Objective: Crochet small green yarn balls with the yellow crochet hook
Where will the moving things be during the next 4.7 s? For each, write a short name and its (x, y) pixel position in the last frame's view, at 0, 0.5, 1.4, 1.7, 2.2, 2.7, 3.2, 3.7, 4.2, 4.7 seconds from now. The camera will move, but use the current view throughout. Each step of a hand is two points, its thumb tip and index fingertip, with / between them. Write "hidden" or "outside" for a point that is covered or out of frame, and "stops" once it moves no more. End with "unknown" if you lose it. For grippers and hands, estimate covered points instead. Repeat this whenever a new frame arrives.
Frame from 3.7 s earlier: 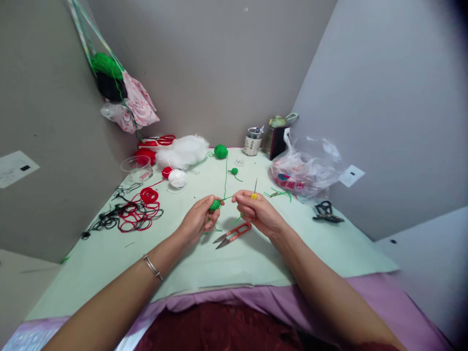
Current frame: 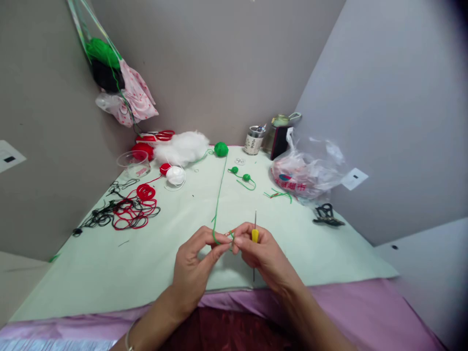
yellow crochet hook: (255, 237) (252, 238) (253, 238) (262, 243) (271, 261) (253, 284) (274, 247) (266, 244) (269, 244) (280, 241)
green working yarn with crochet stitches: (230, 237) (231, 232) (229, 235) (226, 240) (221, 236) (224, 239) (227, 242) (232, 244) (234, 249) (243, 243)
left hand: (229, 242)/(230, 243) (231, 237)/(232, 235) (236, 249)/(230, 253) (229, 239)/(225, 245) (223, 236)/(221, 242) (228, 238)/(223, 246) (229, 238)/(225, 247) (236, 243)/(235, 248) (201, 207)/(217, 225) (224, 232)/(247, 225)
right hand: (232, 238)/(235, 240) (230, 238)/(232, 240) (230, 233)/(234, 238) (265, 214)/(245, 231) (243, 250)/(236, 246) (236, 262)/(222, 250) (256, 243)/(241, 246) (243, 244)/(236, 241) (247, 246)/(241, 246) (257, 238)/(251, 237)

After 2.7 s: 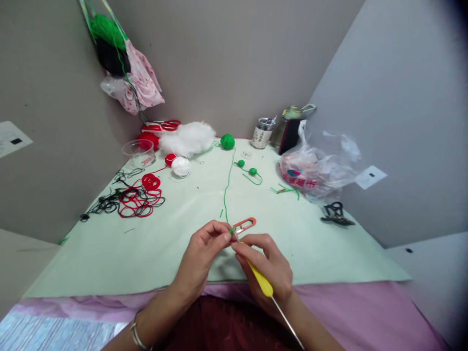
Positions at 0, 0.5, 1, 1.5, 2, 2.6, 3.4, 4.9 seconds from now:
yellow crochet hook: (261, 280) (285, 243) (276, 240) (281, 241) (293, 238) (283, 251) (288, 229) (286, 228)
green working yarn with crochet stitches: (233, 232) (235, 236) (241, 239) (245, 244) (253, 238) (245, 230) (243, 231) (246, 233)
left hand: (235, 232)/(229, 239) (236, 232)/(232, 240) (244, 237)/(242, 242) (209, 198)/(226, 218) (232, 225)/(256, 219) (252, 231)/(246, 210) (251, 228)/(247, 209) (254, 232)/(251, 213)
right hand: (243, 256)/(230, 243) (266, 238)/(250, 240) (251, 238)/(244, 235) (257, 241)/(250, 240) (267, 234)/(261, 232) (251, 238)/(242, 229) (264, 226)/(255, 226) (263, 226)/(253, 227)

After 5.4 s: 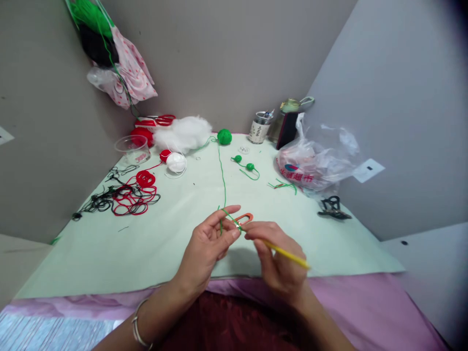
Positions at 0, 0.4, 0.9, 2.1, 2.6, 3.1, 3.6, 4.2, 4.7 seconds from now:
yellow crochet hook: (289, 255) (288, 230) (290, 223) (287, 220) (285, 227) (261, 272) (285, 228) (286, 260) (268, 264)
left hand: (246, 227)/(242, 208) (244, 227)/(242, 211) (247, 228)/(246, 217) (244, 228)/(247, 214) (248, 230)/(245, 211) (245, 226)/(240, 208) (249, 232)/(246, 213) stops
right hand: (253, 238)/(240, 232) (260, 227)/(249, 227) (265, 224)/(254, 227) (267, 217)/(257, 220) (258, 223)/(247, 225) (245, 243)/(232, 234) (259, 224)/(248, 226) (256, 237)/(243, 232) (245, 236)/(234, 229)

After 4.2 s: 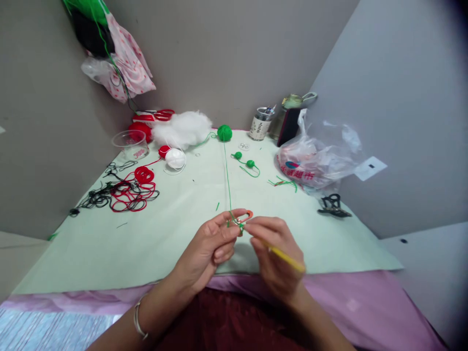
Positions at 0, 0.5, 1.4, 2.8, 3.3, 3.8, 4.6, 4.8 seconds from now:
yellow crochet hook: (286, 257) (268, 261) (276, 269) (297, 230) (292, 227) (283, 248) (258, 265) (297, 230)
green working yarn with crochet stitches: (241, 229) (236, 221) (238, 224) (240, 228) (239, 226) stops
left hand: (245, 225)/(246, 213) (246, 222)/(244, 210) (244, 222)/(238, 205) (243, 221)/(242, 210) (245, 225)/(244, 211) (242, 220)/(244, 212) (245, 223)/(242, 208) (243, 224)/(244, 212)
right hand: (255, 234)/(242, 229) (245, 233)/(234, 226) (248, 238)/(235, 231) (265, 227)/(251, 226) (264, 223)/(252, 224) (255, 228)/(243, 223) (247, 237)/(233, 230) (263, 226)/(251, 224)

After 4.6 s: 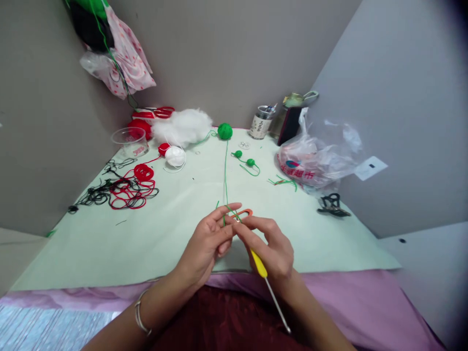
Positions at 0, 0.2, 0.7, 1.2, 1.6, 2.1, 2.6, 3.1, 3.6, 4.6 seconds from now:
yellow crochet hook: (260, 264) (299, 229) (285, 243) (283, 223) (276, 221) (273, 227) (274, 221) (269, 226) (270, 239) (290, 223)
green working yarn with crochet stitches: (238, 220) (239, 222) (241, 223) (243, 223) (244, 225) (246, 225) (248, 218) (240, 220) (238, 221) (236, 224)
left hand: (246, 222)/(244, 207) (244, 222)/(246, 210) (244, 219)/(246, 209) (250, 224)/(243, 221) (245, 220)/(242, 220) (248, 229)/(248, 214) (239, 220)/(239, 211) (237, 218)/(235, 207) (240, 220)/(236, 202) (241, 222)/(237, 202)
right hand: (248, 235)/(235, 229) (265, 225)/(253, 222) (256, 226)/(246, 221) (255, 218)/(248, 217) (244, 223)/(247, 223) (247, 224)/(255, 225) (250, 217)/(256, 217) (242, 219)/(249, 219) (243, 225)/(245, 224) (262, 220)/(248, 219)

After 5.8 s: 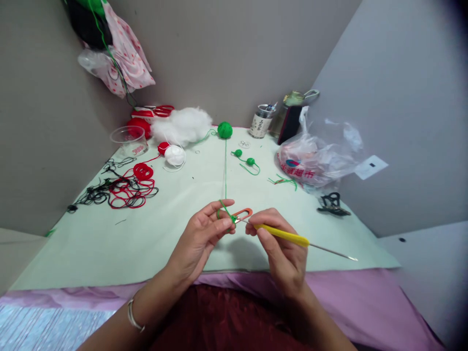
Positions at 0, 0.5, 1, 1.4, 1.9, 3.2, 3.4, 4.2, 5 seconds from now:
yellow crochet hook: (285, 235) (283, 226) (287, 220) (281, 213) (265, 261) (282, 219) (283, 215) (281, 230) (283, 215)
green working yarn with crochet stitches: (233, 219) (238, 223) (230, 219) (239, 225) (237, 219) (238, 230) (235, 227) stops
right hand: (260, 229)/(249, 225) (258, 222)/(247, 221) (262, 219)/(252, 216) (265, 214)/(253, 218) (247, 231)/(234, 223) (262, 219)/(252, 220) (265, 216)/(252, 219) (250, 225)/(237, 222) (264, 217)/(251, 219)

